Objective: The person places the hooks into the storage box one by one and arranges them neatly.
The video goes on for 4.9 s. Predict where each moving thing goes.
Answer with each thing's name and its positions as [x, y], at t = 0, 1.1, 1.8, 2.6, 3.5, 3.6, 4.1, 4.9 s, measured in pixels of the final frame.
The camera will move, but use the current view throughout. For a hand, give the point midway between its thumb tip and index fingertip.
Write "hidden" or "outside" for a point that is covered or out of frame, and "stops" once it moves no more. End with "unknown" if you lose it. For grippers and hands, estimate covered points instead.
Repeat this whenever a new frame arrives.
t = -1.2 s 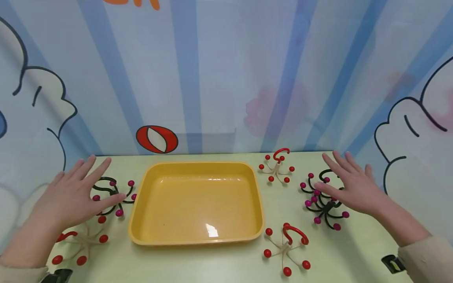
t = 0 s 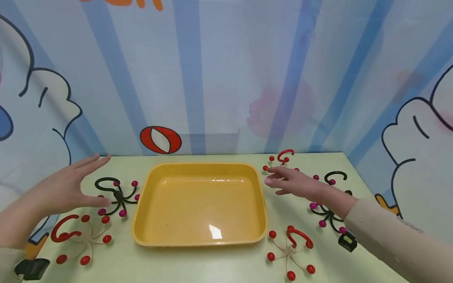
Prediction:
black hook with magenta balls: [119, 196] [119, 196] [119, 196] [115, 189] [142, 171] [149, 171] [170, 176] [175, 184]
left hand: [122, 177] [118, 179] [117, 177] [112, 169] [136, 147] [143, 147] [168, 154] [174, 165]
right hand: [262, 173] [256, 188] stops

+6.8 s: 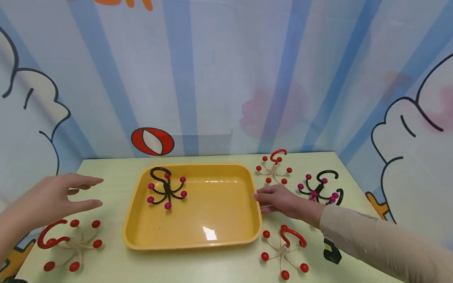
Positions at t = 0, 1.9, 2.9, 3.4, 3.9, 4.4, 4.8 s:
cream hook with red balls: [75, 244] [75, 244] [76, 244] [77, 238] [82, 223] [96, 205] [116, 194]
left hand: [114, 190] [75, 221] [70, 220] [69, 210] [75, 196] [89, 176] [108, 165]

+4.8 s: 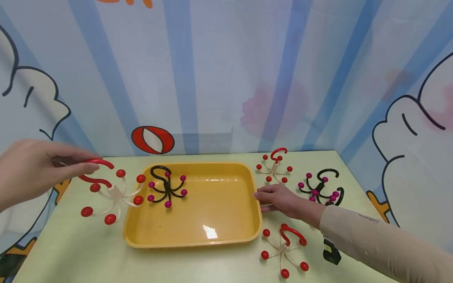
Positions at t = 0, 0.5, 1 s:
cream hook with red balls: [115, 193] [146, 180] hidden
left hand: [108, 164] [144, 152] unknown

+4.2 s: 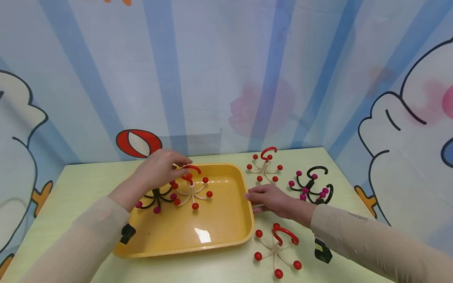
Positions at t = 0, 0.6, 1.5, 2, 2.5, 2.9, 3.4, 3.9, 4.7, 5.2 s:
cream hook with red balls: [276, 248] [276, 248] [276, 248] [276, 248] [276, 248] [276, 248] [276, 248] [276, 248] [278, 246] [285, 228]
left hand: [194, 167] [170, 172] [131, 189] [124, 199] [127, 207] [129, 208] stops
right hand: [242, 191] [242, 191] [246, 186] [253, 178] [259, 181] [265, 190] [268, 206] [273, 220] [278, 224] [286, 207]

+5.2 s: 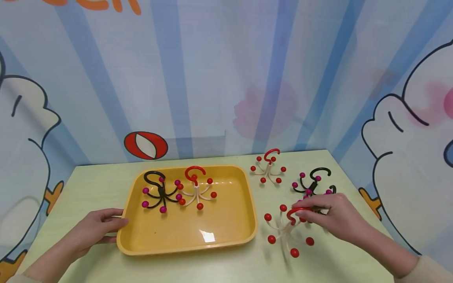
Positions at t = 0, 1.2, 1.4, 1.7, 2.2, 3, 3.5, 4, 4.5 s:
cream hook with red balls: [288, 228] [241, 191] [236, 189] [231, 187] [227, 189] stops
right hand: [289, 206] [241, 169] [235, 167] [229, 166] [223, 168] stops

